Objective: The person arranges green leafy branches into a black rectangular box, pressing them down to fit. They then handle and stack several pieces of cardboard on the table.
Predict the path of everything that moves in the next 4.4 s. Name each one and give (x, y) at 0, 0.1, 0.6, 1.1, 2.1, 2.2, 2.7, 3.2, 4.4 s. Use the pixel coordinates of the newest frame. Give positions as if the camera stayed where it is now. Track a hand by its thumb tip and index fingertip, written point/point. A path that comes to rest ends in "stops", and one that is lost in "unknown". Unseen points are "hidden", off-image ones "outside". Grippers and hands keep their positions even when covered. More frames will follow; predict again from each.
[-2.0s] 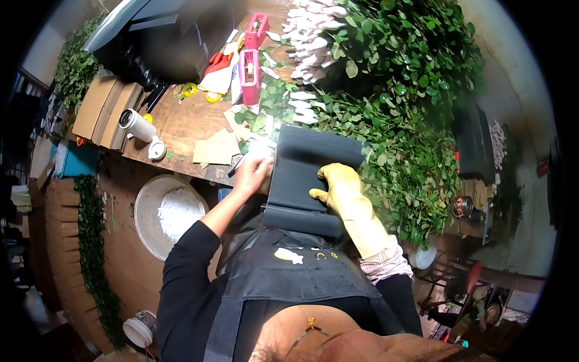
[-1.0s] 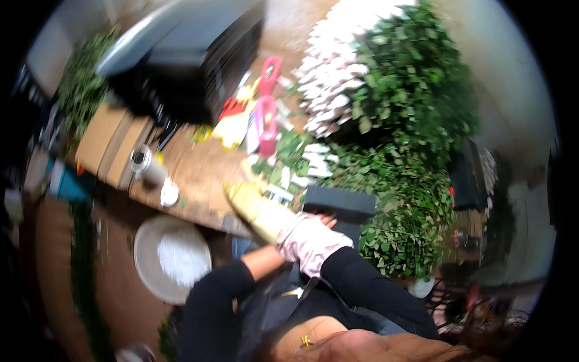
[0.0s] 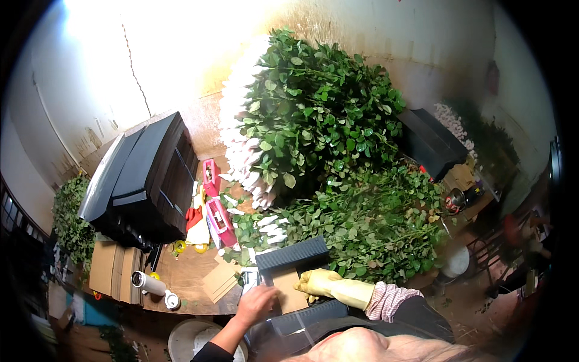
bunch of leafy roses: hidden hidden (308, 67) (300, 69) (311, 224) (311, 220) (311, 220) hidden hidden
long-stemmed leafy rose: hidden hidden hidden hidden hidden hidden (317, 208) (313, 209) (340, 295)
left hand: (274, 297)/(276, 288) (288, 300)/(292, 293) (286, 306)/(292, 298) (284, 307)/(290, 297) (285, 306)/(289, 297) (289, 306)/(291, 297) (290, 307)/(293, 295) (291, 305)/(293, 293) (292, 315)/(292, 306)
right hand: (296, 286)/(303, 290) (297, 286)/(304, 290) (327, 82)/(323, 56) (321, 72)/(320, 62) (319, 226)/(311, 217) (336, 241)/(326, 232) (325, 200)/(323, 196) (351, 198)/(339, 186) (334, 217)/(326, 213)

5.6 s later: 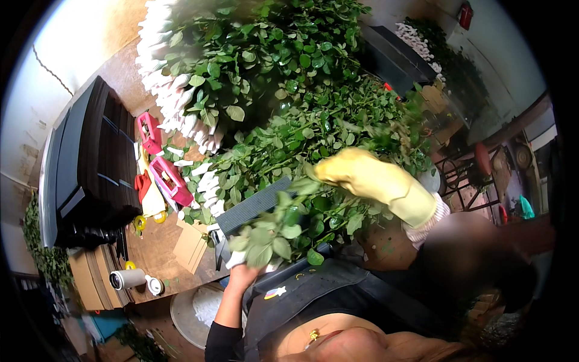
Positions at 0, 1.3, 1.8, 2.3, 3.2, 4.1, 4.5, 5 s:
long-stemmed leafy rose: (303, 195) hidden hidden hidden hidden (289, 226) stops
long-stemmed leafy rose: hidden (292, 156) (317, 202) (310, 207) (310, 207) (310, 207) (299, 204) (290, 211)
long-stemmed leafy rose: hidden hidden hidden (257, 135) (310, 205) (293, 207) (295, 205) (289, 213)
white mesh bud sleeves: hidden hidden hidden hidden (260, 234) (221, 260) (247, 244) (223, 274)
left hand: (268, 256)/(253, 235) (264, 246)/(261, 238) (264, 248)/(258, 231) (265, 245)/(254, 226) (265, 244)/(252, 224) (215, 255)/(220, 263) (252, 235)/(256, 240) (221, 266)/(225, 271)
right hand: (332, 177)/(323, 177) (328, 140)/(312, 141) (352, 202)/(344, 188) (289, 132)/(279, 129) (349, 185)/(331, 171) (280, 219)/(284, 207) (281, 219)/(285, 206) (282, 232)/(282, 213)

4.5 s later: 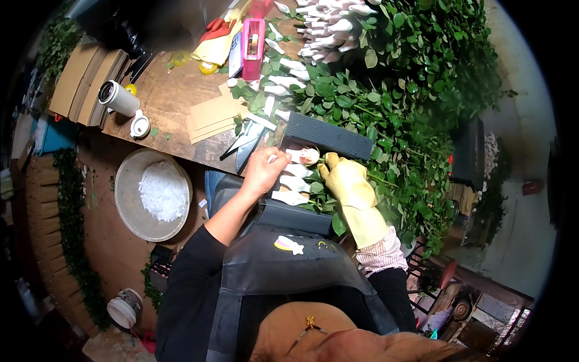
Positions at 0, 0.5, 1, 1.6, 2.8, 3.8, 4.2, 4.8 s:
long-stemmed leafy rose: (332, 206) (332, 206) (332, 206) (332, 206) (319, 205) (324, 206) stops
white mesh bud sleeves: (276, 159) (231, 167) (250, 160) (244, 192) (246, 208) hidden hidden hidden
left hand: (290, 156)/(287, 164) (237, 158)/(236, 166) (244, 152)/(238, 164) (253, 166)/(252, 170) (268, 190)/(262, 195) (293, 196)/(289, 160) (293, 190)/(291, 162) (293, 179)/(283, 151)
right hand: (320, 166)/(330, 159) (319, 177)/(328, 162) (315, 181)/(326, 161) (309, 191)/(322, 157) (310, 205)/(305, 200) (305, 191)/(311, 188) (309, 179)/(313, 180) (311, 169)/(311, 163)

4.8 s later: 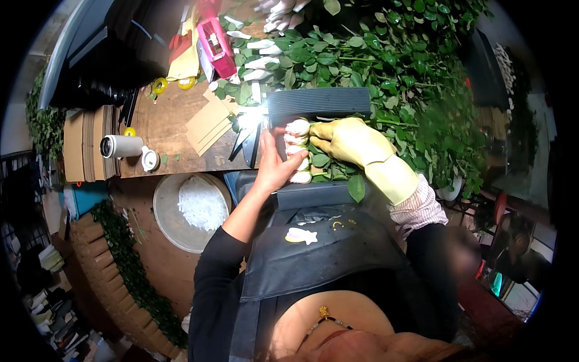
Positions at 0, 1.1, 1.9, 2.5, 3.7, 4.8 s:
small brown cardboard piece: (208, 123) (208, 123) (309, 151) (305, 156) (300, 124) hidden
left hand: (304, 155)/(285, 132) (263, 141)/(254, 128) (298, 159)/(298, 148) (308, 176)/(300, 128) (313, 166)/(322, 152) (263, 170)/(263, 153)
right hand: (316, 140)/(314, 134) (335, 143)/(326, 113) (323, 147)/(324, 151) (353, 205)/(363, 221) (317, 100)/(311, 62) (337, 159)/(318, 141)

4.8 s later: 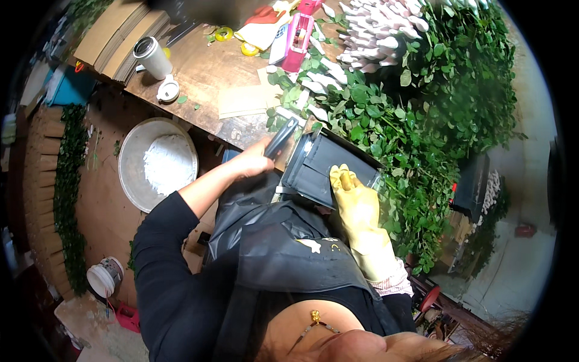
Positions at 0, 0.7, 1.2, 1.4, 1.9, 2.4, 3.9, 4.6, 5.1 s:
black and silver stapler: (281, 138) (288, 163) (276, 182) (282, 178) (294, 127) (287, 137) (353, 207) (274, 127) (295, 140)
left hand: (271, 165)/(277, 151) (273, 183)/(278, 165) (273, 172)/(274, 165) (272, 167)/(270, 163) (287, 115)/(290, 111) (268, 136)/(276, 120) (326, 199)/(349, 173) (272, 142)/(260, 106) (289, 55)/(278, 49)
right hand: (345, 191)/(339, 169) (344, 192)/(339, 168) (348, 185)/(340, 169) (345, 186)/(343, 169) (348, 189)/(340, 168) (341, 200)/(345, 175) (351, 227)/(362, 216) (378, 190)/(391, 174) (342, 205)/(332, 192)

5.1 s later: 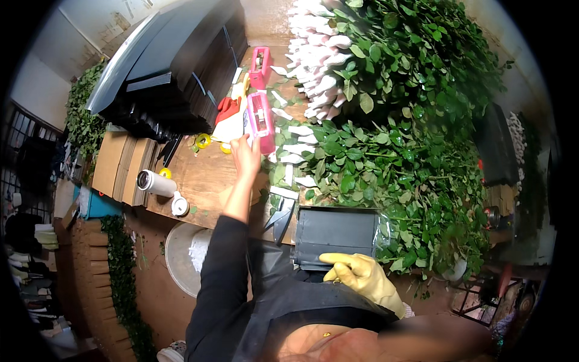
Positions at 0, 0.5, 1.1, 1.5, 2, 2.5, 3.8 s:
strip of clear tape: hidden (257, 145) (318, 233) hidden hidden hidden hidden
strip of clear tape: hidden hidden hidden hidden (275, 159) (266, 165) (347, 234)
left hand: (259, 138)/(249, 135) (260, 148)/(257, 153) (326, 232)/(309, 238) (273, 168)/(261, 161) (271, 159)/(275, 168) (261, 140)/(262, 150) (345, 216)/(346, 210)
right hand: (337, 268)/(329, 257) (344, 262)/(337, 252) (354, 272)/(349, 260) (365, 249)/(359, 238) (289, 159)/(285, 166) (266, 185)/(261, 191) (352, 254)/(337, 260)

